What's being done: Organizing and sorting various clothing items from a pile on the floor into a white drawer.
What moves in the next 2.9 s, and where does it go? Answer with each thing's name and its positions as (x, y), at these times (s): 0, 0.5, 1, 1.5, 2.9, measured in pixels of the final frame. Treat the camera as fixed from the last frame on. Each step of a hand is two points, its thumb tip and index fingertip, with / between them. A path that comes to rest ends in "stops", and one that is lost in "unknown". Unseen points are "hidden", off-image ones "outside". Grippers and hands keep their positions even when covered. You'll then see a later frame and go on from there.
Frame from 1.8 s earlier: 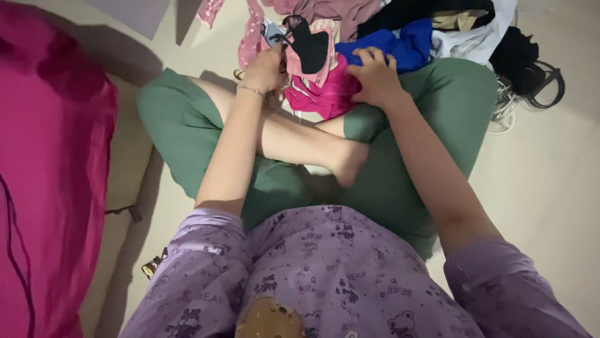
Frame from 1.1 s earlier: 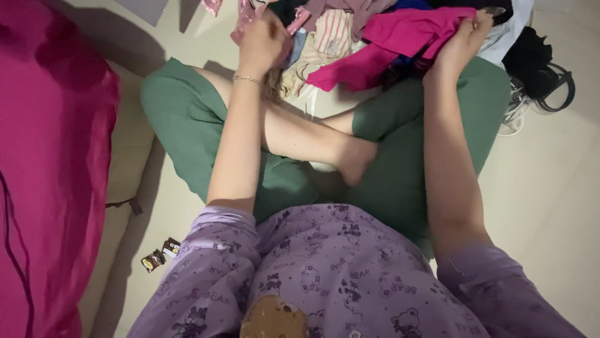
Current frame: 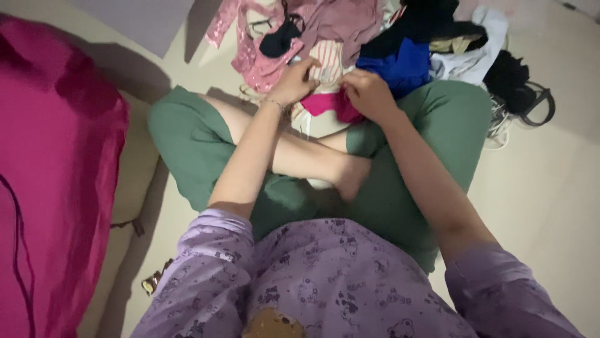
cream and pink striped bra: (326, 62) (327, 64) (316, 102) (303, 78) (345, 78)
left hand: (315, 83)/(319, 67) (318, 69)/(319, 60) (332, 94)/(342, 84) (272, 38)/(275, 21) (257, 91)/(247, 105)
right hand: (350, 88)/(339, 87) (346, 78)/(340, 62) (342, 94)/(333, 77) (335, 99)/(351, 107) (446, 14)/(460, 25)

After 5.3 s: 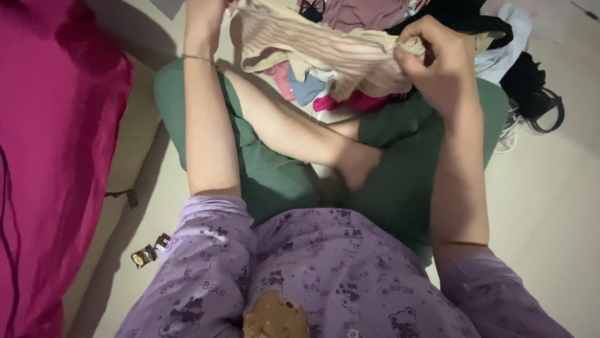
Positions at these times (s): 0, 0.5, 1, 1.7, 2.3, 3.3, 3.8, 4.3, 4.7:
cream and pink striped bra: (323, 52) (338, 64) (335, 45) (368, 66) (349, 42) (316, 64) (312, 72) (312, 74) (311, 81)
right hand: (402, 54)/(400, 47) (424, 59)/(408, 54) (440, 52)/(420, 53) (484, 35)/(500, 32) (388, 38)/(385, 21) (337, 53)/(345, 11) (340, 37)/(332, 45) (330, 50)/(332, 55) (324, 58)/(331, 66)

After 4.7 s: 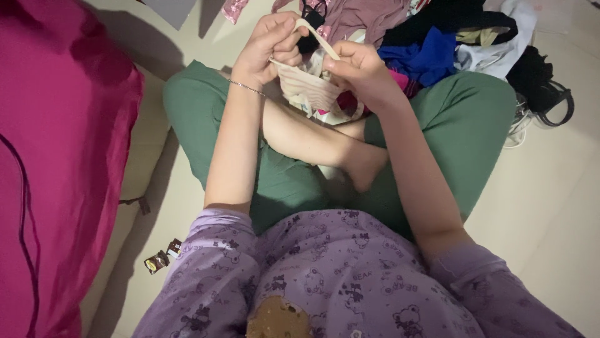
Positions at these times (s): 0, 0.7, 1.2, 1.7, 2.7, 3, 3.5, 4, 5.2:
cream and pink striped bra: (311, 84) (307, 79) (328, 60) (353, 50) (353, 52) (351, 60) (359, 81) (361, 56) (359, 55)
left hand: (294, 22)/(305, 34) (253, 5)/(253, 24) (239, 7)/(253, 29) (296, 43)/(281, 10) (335, 49)/(353, 30) (334, 46)/(345, 12) (331, 77)/(340, 61) (313, 40)/(335, 30) (330, 43)/(320, 20)
right hand: (324, 62)/(331, 70) (335, 89)/(369, 92) (379, 78)/(400, 64) (439, 54)/(442, 47) (339, 72)/(355, 32) (366, 54)/(366, 46) (382, 58)/(380, 38) (416, 41)/(412, 25) (391, 50)/(397, 29)

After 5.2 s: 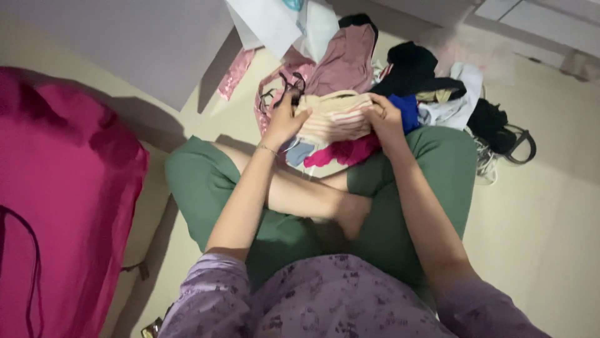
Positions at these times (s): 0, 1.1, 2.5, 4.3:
left hand: (310, 110)/(300, 93) (311, 115)/(310, 118) (316, 105)/(325, 100) outside
right hand: (362, 112)/(365, 95) (362, 116)/(367, 93) (352, 114)/(344, 123) unknown

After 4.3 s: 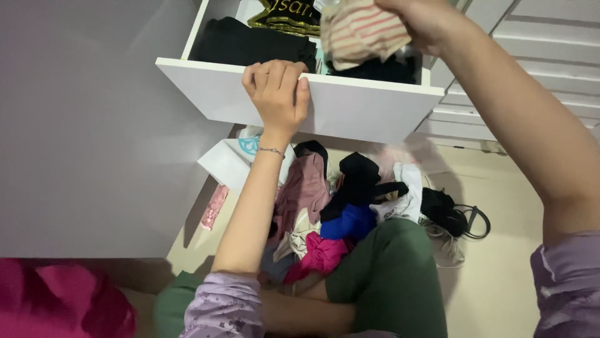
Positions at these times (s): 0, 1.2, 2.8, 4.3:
light blue face mask: (275, 266) (275, 266) (275, 266) (285, 275)
left hand: (301, 77)/(305, 71) (300, 82)/(306, 74) (261, 228)/(241, 202) (280, 260)/(280, 246)

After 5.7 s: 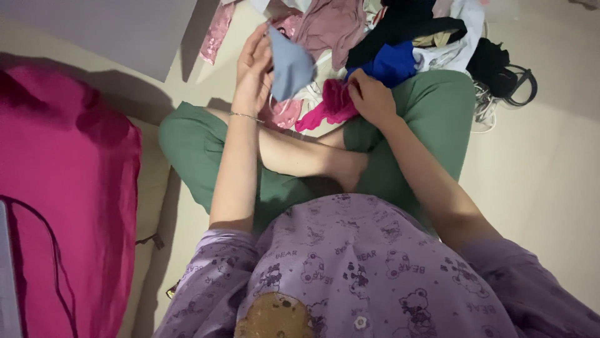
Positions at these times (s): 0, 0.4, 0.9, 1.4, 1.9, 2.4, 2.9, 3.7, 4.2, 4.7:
magenta underwear with dark waistband: (330, 105) (328, 106) (336, 104) (336, 96) (329, 100) (314, 84) (320, 79) (318, 83) (318, 91) (320, 93)
light blue face mask: (289, 66) (305, 72) (312, 43) stops
left hand: (272, 50)/(267, 27) (280, 66)/(282, 53) (297, 73)/(299, 64) (317, 103)/(323, 72) (309, 82)/(315, 77) (284, 56)/(286, 53) (288, 69)/(287, 53) (325, 102)/(314, 87) (313, 88)/(313, 83) (305, 83)/(304, 77)
right hand: (350, 86)/(351, 82) (346, 97)/(342, 90) (360, 82)/(354, 76) (357, 74)/(349, 67) (347, 78)/(337, 74) (333, 103)/(325, 98) (344, 81)/(342, 71) (334, 93)/(334, 73) (334, 90)/(335, 79) (337, 91)/(341, 83)

